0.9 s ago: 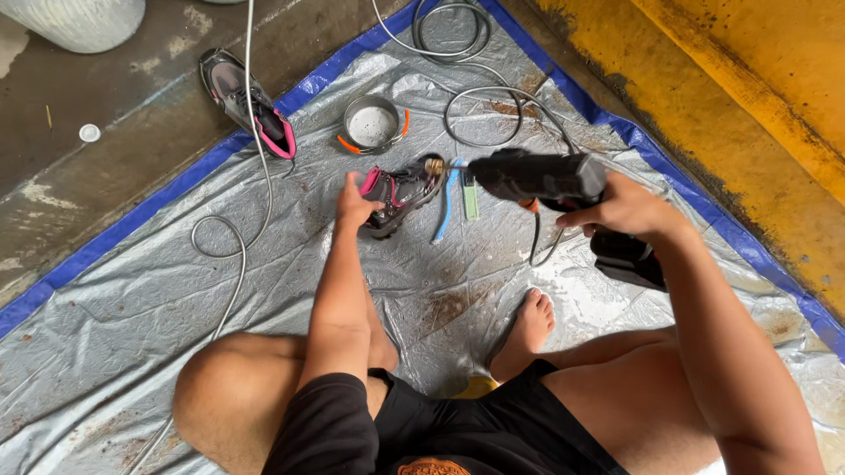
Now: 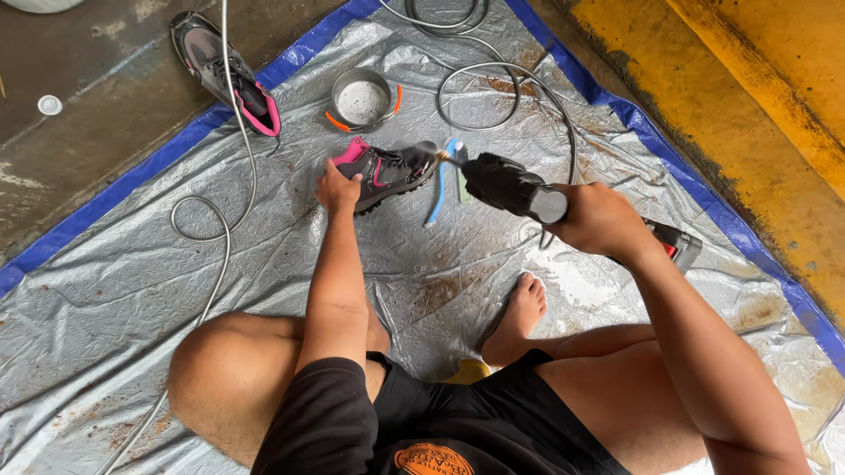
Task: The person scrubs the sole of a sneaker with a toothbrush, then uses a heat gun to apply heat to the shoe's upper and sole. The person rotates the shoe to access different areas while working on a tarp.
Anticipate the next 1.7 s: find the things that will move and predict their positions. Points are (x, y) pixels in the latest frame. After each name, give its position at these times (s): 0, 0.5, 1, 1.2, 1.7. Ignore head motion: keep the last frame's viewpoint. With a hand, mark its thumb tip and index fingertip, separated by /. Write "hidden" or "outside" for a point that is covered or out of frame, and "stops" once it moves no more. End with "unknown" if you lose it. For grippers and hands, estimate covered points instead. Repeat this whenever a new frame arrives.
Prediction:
black and pink sneaker: (384, 173) (397, 180) (380, 198) (387, 207) (388, 208)
black cordless spray gun with brass nozzle: (535, 198) (557, 189) (563, 198) (550, 204) (552, 190)
left hand: (359, 173)/(329, 160) (362, 169)/(354, 172) (357, 155)/(346, 142) (367, 171)/(359, 156) (367, 177)/(353, 156)
right hand: (542, 228)/(550, 215) (563, 220)/(583, 206) (577, 236)/(579, 216) (565, 240)/(576, 226) (550, 228)/(569, 217)

